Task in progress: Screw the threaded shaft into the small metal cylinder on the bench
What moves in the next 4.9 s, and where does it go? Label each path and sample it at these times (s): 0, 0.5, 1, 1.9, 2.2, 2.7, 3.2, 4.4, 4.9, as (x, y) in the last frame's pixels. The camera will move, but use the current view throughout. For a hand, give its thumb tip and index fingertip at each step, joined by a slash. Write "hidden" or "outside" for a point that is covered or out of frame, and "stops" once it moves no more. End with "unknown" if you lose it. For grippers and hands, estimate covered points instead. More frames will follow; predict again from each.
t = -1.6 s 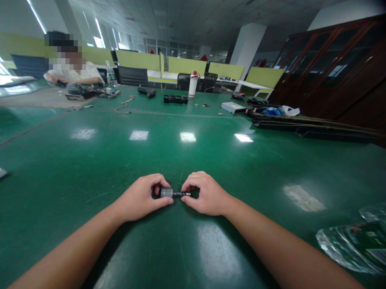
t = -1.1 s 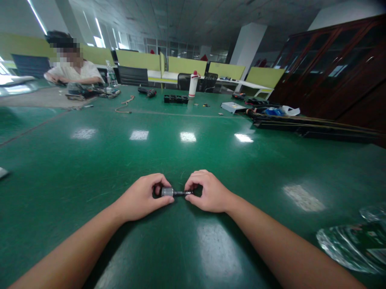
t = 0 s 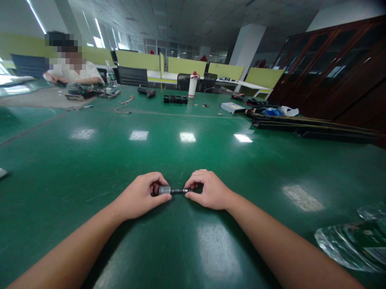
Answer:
black spiral threaded shaft piece: (190, 190) (183, 195) (183, 195) (183, 195) stops
right hand: (187, 195)/(186, 192) (182, 200)/(178, 195) (181, 200)/(177, 196) (180, 204)/(179, 195) (180, 202)/(180, 196) (182, 199)/(181, 195) stops

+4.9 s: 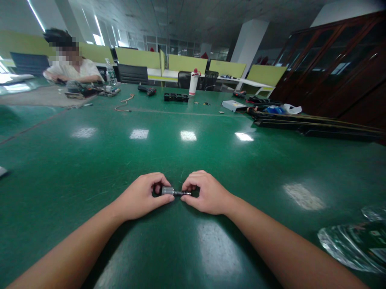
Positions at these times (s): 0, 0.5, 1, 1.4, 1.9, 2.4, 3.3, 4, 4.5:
black spiral threaded shaft piece: (186, 193) (186, 193) (187, 193) (189, 193) (198, 188) (185, 194) stops
right hand: (183, 199)/(184, 195) (183, 198)/(185, 195) (184, 199)/(184, 194) (187, 198)/(188, 194) (195, 193)/(195, 191) (185, 199)/(178, 195) (181, 202)/(177, 195) (181, 201)/(183, 196) (182, 200)/(183, 195)

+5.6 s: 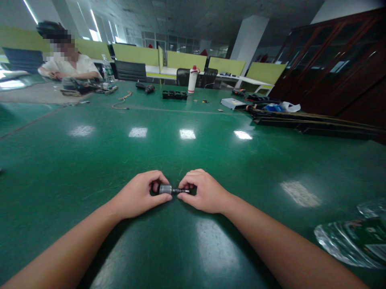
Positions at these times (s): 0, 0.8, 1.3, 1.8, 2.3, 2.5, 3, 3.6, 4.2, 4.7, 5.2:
black spiral threaded shaft piece: (183, 191) (188, 188) (194, 184) (182, 193) stops
right hand: (180, 197)/(181, 193) (184, 194)/(184, 191) (192, 188)/(191, 186) (179, 198)/(175, 192) (178, 197)/(175, 191) (177, 198)/(175, 192) (183, 197)/(176, 191) (178, 199)/(174, 192) (179, 198)/(176, 193) stops

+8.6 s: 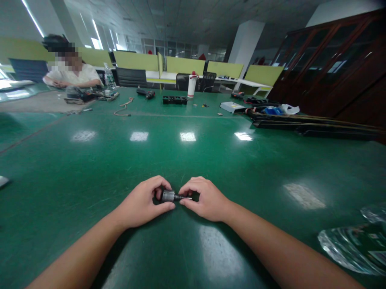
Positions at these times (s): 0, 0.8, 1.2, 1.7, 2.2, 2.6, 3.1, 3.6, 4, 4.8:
silver metal cylinder with shaft: (169, 196) (170, 192) (172, 191) (175, 192) (173, 193) (174, 190) (173, 187) (171, 183) (172, 183) (174, 186)
black spiral threaded shaft piece: (184, 197) (184, 191) (186, 190) (188, 193) (187, 193) (188, 190) (191, 186) (198, 181) (197, 181) (187, 188)
left hand: (172, 204)/(170, 194) (170, 198)/(169, 192) (172, 198)/(170, 191) (175, 198)/(173, 192) (174, 200)/(170, 192) (175, 198)/(171, 191) (175, 193)/(174, 188) (173, 188)/(172, 182) (174, 190)/(174, 183) (177, 187)/(177, 185)
right hand: (181, 202)/(180, 198) (183, 199)/(179, 190) (183, 199)/(180, 190) (184, 199)/(181, 192) (183, 199)/(182, 194) (187, 195)/(185, 191) (190, 190)/(188, 188) (196, 184)/(192, 182) (195, 184)/(190, 182) (189, 191)/(182, 181)

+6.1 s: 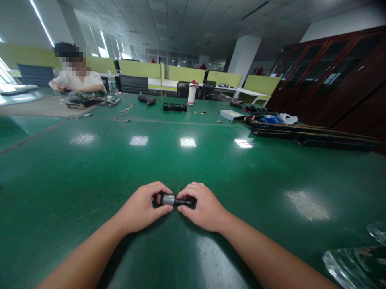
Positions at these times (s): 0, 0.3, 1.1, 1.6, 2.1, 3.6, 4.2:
silver metal cylinder with shaft: (169, 200) (169, 199) (168, 191) (167, 192) (169, 197) (169, 195) (166, 193)
black spiral threaded shaft piece: (183, 202) (184, 202) (193, 191) (190, 192) (183, 198) (184, 199) (196, 187)
left hand: (170, 207)/(172, 200) (170, 206)/(172, 198) (167, 197)/(170, 189) (168, 197)/(171, 189) (171, 202)/(172, 195) (171, 200)/(172, 193) (170, 197)/(169, 191)
right hand: (180, 208)/(178, 202) (182, 208)/(180, 203) (191, 194)/(187, 192) (189, 195)/(184, 191) (183, 203)/(178, 195) (183, 203)/(180, 199) (194, 190)/(190, 188)

